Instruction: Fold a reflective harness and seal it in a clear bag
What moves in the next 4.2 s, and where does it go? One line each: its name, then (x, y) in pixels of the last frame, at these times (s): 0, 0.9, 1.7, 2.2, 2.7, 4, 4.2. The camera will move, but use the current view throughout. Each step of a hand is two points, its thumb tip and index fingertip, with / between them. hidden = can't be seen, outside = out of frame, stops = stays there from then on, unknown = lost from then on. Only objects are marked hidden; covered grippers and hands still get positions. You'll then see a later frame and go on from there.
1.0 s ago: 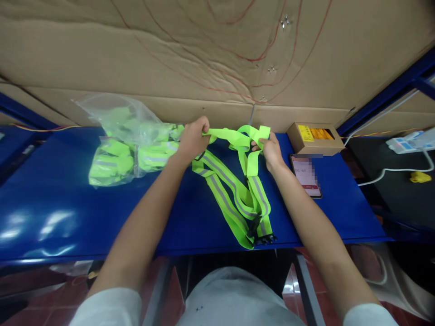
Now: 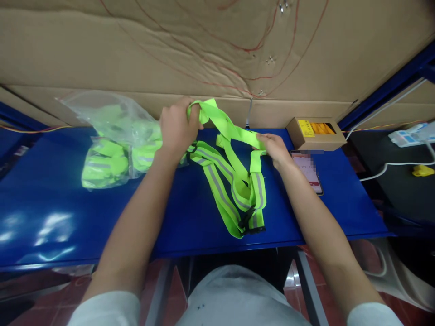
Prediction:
neon green reflective harness: (235, 168) (236, 165) (243, 177) (243, 174) (243, 168) (240, 163) (241, 166)
right hand: (256, 134)/(255, 139) (241, 112)/(246, 119) (237, 133)/(230, 133) (240, 138)/(234, 137) (234, 110)/(232, 123) (272, 129)/(275, 117) (271, 127)/(274, 115)

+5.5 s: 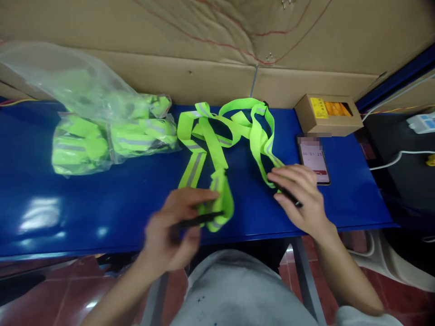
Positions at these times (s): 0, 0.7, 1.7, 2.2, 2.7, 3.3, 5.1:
neon green reflective harness: (230, 149) (239, 165) (231, 169) (233, 176) (235, 183) (236, 178) (245, 167)
left hand: (199, 221)/(204, 215) (237, 121)/(235, 108) (215, 118)/(214, 115) unknown
right hand: (276, 193)/(267, 177) (251, 121)/(241, 107) (248, 150)/(249, 147) (262, 126)/(261, 123) (243, 145)/(245, 148) (244, 147)/(246, 141) (271, 105)/(274, 95)

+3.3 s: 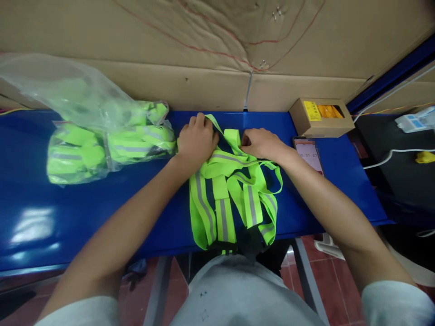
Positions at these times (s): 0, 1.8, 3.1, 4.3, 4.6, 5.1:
neon green reflective harness: (234, 181) (243, 170) (244, 170) (235, 167) (231, 167) (229, 167)
left hand: (215, 133)/(210, 128) (227, 133)/(227, 132) (225, 168)/(226, 144) (213, 156)/(214, 155) (208, 154)/(205, 153) (185, 167)/(178, 158)
right hand: (241, 151)/(243, 145) (265, 110)/(268, 99) (250, 112)/(240, 108) (228, 158)/(223, 157) (232, 164)/(229, 165) (234, 150)/(219, 139)

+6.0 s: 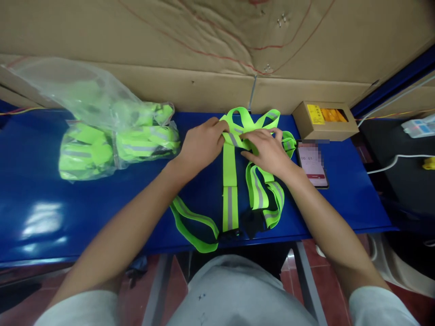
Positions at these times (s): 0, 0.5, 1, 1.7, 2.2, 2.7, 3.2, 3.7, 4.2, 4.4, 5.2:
neon green reflective harness: (235, 170) (234, 171) (235, 170) (236, 171) (235, 164) (231, 165) (232, 165) (227, 162) (228, 162) (227, 162) (226, 165)
left hand: (221, 138)/(227, 132) (220, 148)/(218, 138) (198, 153)/(200, 154) (216, 138)/(205, 141) (179, 166)/(182, 143) (201, 151)/(192, 140) (198, 184)/(202, 170) (189, 194)/(190, 180) unknown
right hand: (244, 150)/(239, 139) (252, 149)/(247, 133) (255, 147)/(255, 137) (215, 135)/(210, 132) (243, 120)/(236, 115) (222, 145)/(208, 106) (232, 120)/(219, 117) (242, 128)/(228, 126) (240, 130)/(240, 129) (235, 145)/(231, 146) (264, 136)/(261, 125)

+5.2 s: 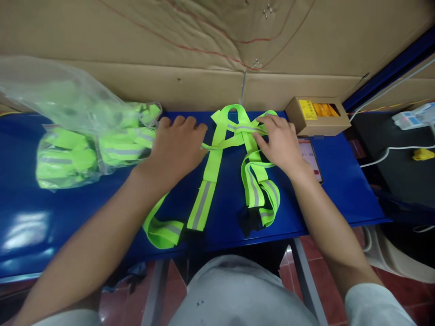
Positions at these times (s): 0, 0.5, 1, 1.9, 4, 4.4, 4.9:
neon green reflective harness: (219, 165) (224, 163) (225, 160) (219, 164) (223, 164) (221, 164) (216, 156)
left hand: (205, 147)/(205, 135) (245, 132)/(240, 113) (228, 117)/(230, 106) (223, 135)/(216, 117) (226, 113)/(218, 110) (212, 122)/(218, 108) (197, 93)/(190, 93)
right hand: (256, 134)/(253, 123) (256, 117)/(246, 103) (260, 130)/(261, 118) (231, 133)/(230, 120) unknown

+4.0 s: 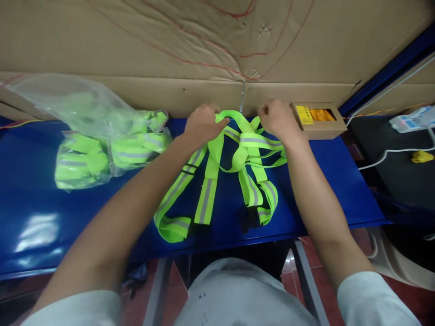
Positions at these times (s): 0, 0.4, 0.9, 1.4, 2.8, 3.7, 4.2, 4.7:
neon green reflective harness: (224, 168) (222, 167) (218, 159) (221, 167) (224, 167) stops
left hand: (227, 120)/(220, 116) (213, 127)/(219, 115) (200, 102)/(194, 102) (227, 151)/(234, 135) (227, 118)/(228, 120) (245, 146)/(248, 150) (216, 194)/(236, 177) (224, 266)/(238, 236)

